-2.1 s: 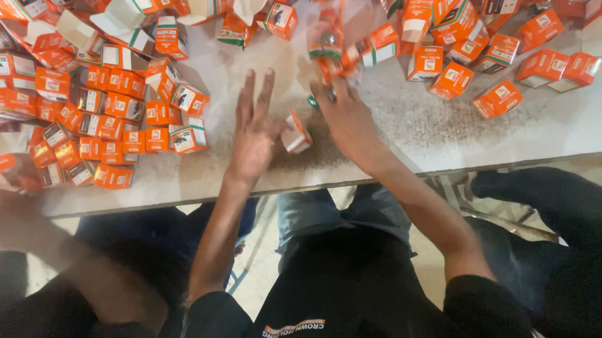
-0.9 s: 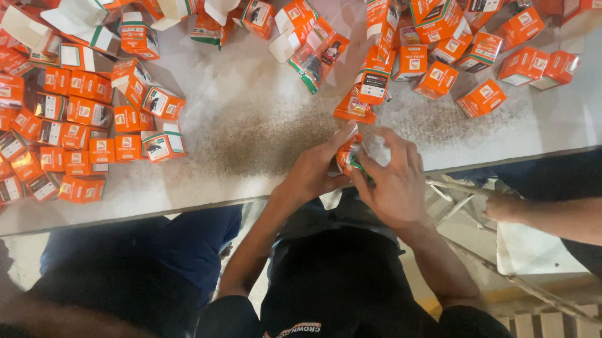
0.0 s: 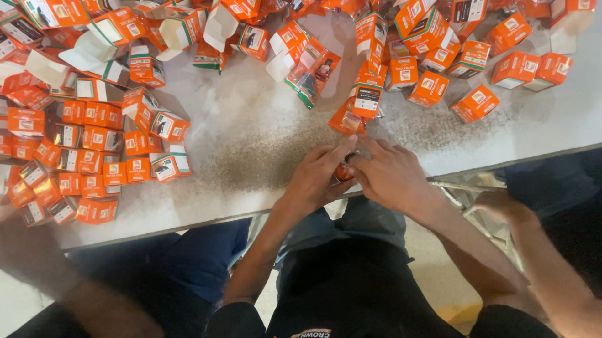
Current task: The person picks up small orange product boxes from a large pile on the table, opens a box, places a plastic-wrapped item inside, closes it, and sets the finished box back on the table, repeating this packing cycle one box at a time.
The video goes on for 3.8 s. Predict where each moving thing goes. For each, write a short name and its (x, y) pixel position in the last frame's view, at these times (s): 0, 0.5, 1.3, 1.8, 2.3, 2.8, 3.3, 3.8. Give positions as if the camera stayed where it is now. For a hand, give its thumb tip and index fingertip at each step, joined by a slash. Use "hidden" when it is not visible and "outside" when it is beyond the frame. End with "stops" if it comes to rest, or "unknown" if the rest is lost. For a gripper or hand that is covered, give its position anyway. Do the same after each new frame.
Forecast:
small orange product box: (344, 172) (337, 159) (345, 151) (345, 152) (345, 166) (341, 162) (383, 161) (458, 107)
orange and green plastic packet: (345, 171) (343, 156) hidden hidden hidden hidden hidden hidden
left hand: (351, 184)/(351, 135) (340, 173)/(321, 144) (342, 170)/(342, 148) (342, 170)/(345, 161) (341, 179)/(341, 165) (341, 183)/(337, 173) (316, 147)/(320, 122) (304, 65)/(281, 66)
right hand: (355, 173)/(354, 167) (335, 182)/(337, 155) (345, 173)/(346, 148) (354, 167)/(360, 164) (357, 169)/(351, 156) (351, 171)/(347, 163) (381, 176)/(382, 162) (308, 135)/(306, 87)

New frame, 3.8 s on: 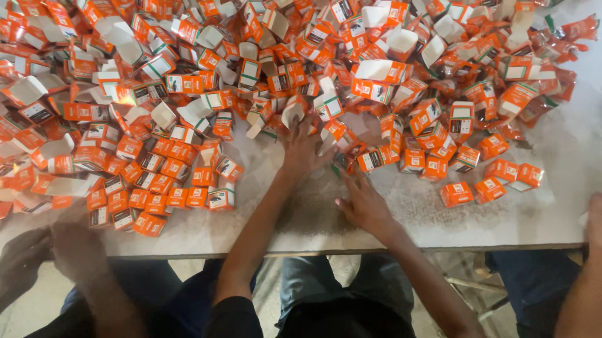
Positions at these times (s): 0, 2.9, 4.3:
left hand: (338, 148)/(321, 146) (340, 192)/(312, 137) (332, 245)/(315, 214)
right hand: (334, 199)/(338, 162) (346, 85)/(359, 75) (366, 217)/(358, 186)

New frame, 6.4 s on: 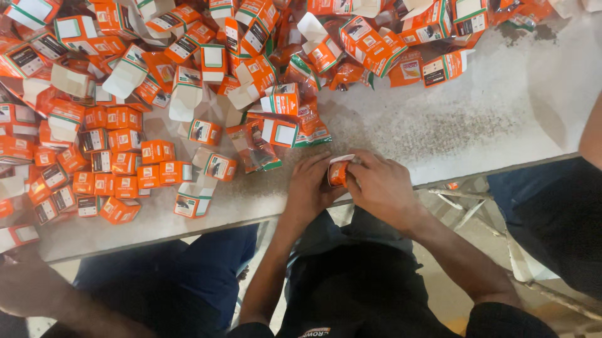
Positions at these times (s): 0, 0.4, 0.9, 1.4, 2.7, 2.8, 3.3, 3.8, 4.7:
small orange product box: (340, 173) (340, 169) (339, 157) (333, 153) (343, 163) (342, 161) (341, 164) (387, 128) (447, 89)
orange and green plastic packet: (340, 174) (341, 170) (338, 159) hidden hidden hidden hidden hidden hidden
small orange product box: (279, 132) (279, 132) (279, 132) (279, 132) (279, 132) (279, 132) (279, 132) (279, 132) (357, 169)
orange and green plastic packet: (310, 127) (310, 127) (310, 127) (310, 127) (310, 127) (310, 127) (310, 127) (310, 127) (396, 180)
left hand: (348, 189)/(335, 159) (344, 187)/(333, 156) (337, 167)/(322, 146) (331, 173)/(325, 147) (339, 179)/(342, 170) (342, 184)/(341, 173) (345, 189)/(335, 180) (289, 154)/(269, 136) (358, 187)/(355, 148)
right hand: (350, 181)/(350, 170) (337, 198)/(336, 166) (344, 180)/(349, 154) (342, 173)/(340, 152) (353, 175)/(356, 164) (352, 174)/(350, 155) (349, 178)/(347, 169) (374, 155)/(377, 134) (402, 191)/(401, 174)

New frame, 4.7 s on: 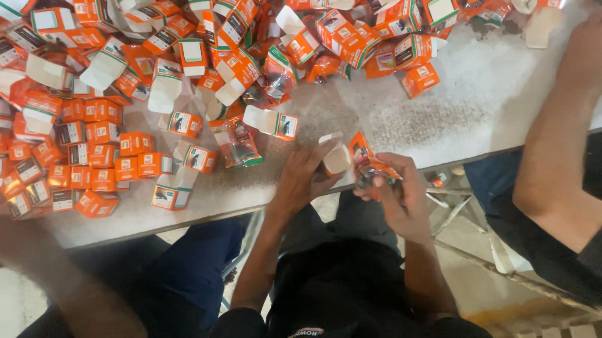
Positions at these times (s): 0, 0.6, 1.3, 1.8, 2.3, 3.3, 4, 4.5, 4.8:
small orange product box: (335, 158) (337, 157) (337, 167) (334, 167) (337, 167) (339, 174) (337, 171) (337, 170) (369, 141)
orange and green plastic packet: (370, 165) (340, 163) (336, 170) (334, 167) (335, 168) hidden hidden hidden hidden
left hand: (339, 179)/(334, 140) (344, 187)/(333, 135) (345, 189)/(338, 147) (342, 188)/(331, 143) (334, 186)/(321, 154) (336, 189)/(333, 175) (334, 186)/(330, 179) (340, 200)/(335, 184) (310, 142)/(281, 121)
right hand: (377, 178)/(377, 161) (336, 163)/(346, 152) (341, 169)/(342, 157) (328, 196)/(341, 158) (330, 190)/(337, 158) (341, 187)/(347, 179) (345, 183)/(346, 175) (344, 193)/(340, 182) (364, 162)/(364, 145)

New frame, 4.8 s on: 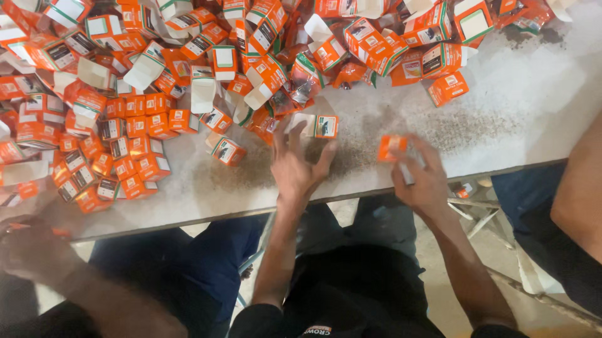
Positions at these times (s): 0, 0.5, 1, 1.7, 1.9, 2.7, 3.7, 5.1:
small orange product box: (392, 148) (427, 92) stops
small orange product box: (323, 126) (322, 162) (333, 164) (340, 174) (341, 177) (337, 168) stops
orange and green plastic packet: (352, 75) (345, 84) (399, 188) (347, 175) (348, 176) (343, 170) (345, 167) hidden
left hand: (332, 147)/(304, 126) (319, 162)/(297, 130) (358, 176)/(341, 142) (364, 184)/(347, 131) (367, 188)/(347, 132) (354, 189)/(331, 144) (345, 191)/(326, 165) (337, 175)/(339, 166)
right hand: (386, 169)/(386, 152) (349, 97)/(347, 75) (399, 188)/(404, 165) (351, 202)/(353, 163) (364, 185)/(354, 164) (359, 182)/(348, 167) (342, 197)/(339, 168) (347, 179)/(344, 156)

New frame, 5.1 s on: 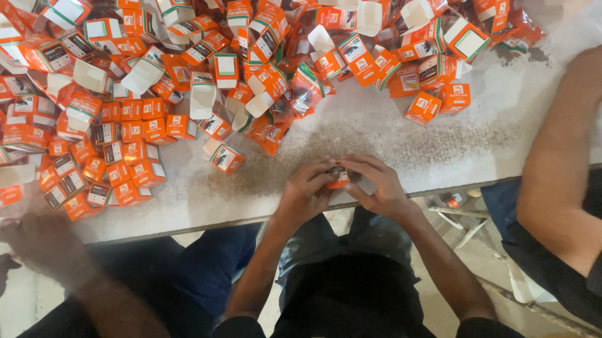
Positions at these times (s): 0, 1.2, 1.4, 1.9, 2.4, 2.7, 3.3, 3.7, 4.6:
small orange product box: (339, 176) (414, 126) stops
small orange product box: (268, 83) (268, 83) (268, 83) (278, 92) (308, 154) (321, 179) (331, 187) (333, 186) (334, 179)
orange and green plastic packet: (269, 134) (274, 133) (297, 144) (331, 176) (370, 171) (385, 189) (341, 185) (340, 188) hidden
left hand: (335, 183)/(338, 175) (278, 145)/(266, 125) (297, 157)/(296, 149) (284, 110)/(295, 97) (309, 156)/(298, 159) (342, 197)/(326, 174) (345, 203)/(337, 167) (350, 204)/(342, 171) (343, 200)/(337, 168)
right hand: (345, 188)/(343, 165) (371, 164)/(378, 143) (315, 191)/(314, 152) (336, 174)/(339, 167) (376, 167)/(380, 150) (398, 185)/(400, 170) (347, 203)/(352, 181) (342, 203)/(353, 184) (336, 181)/(336, 171)

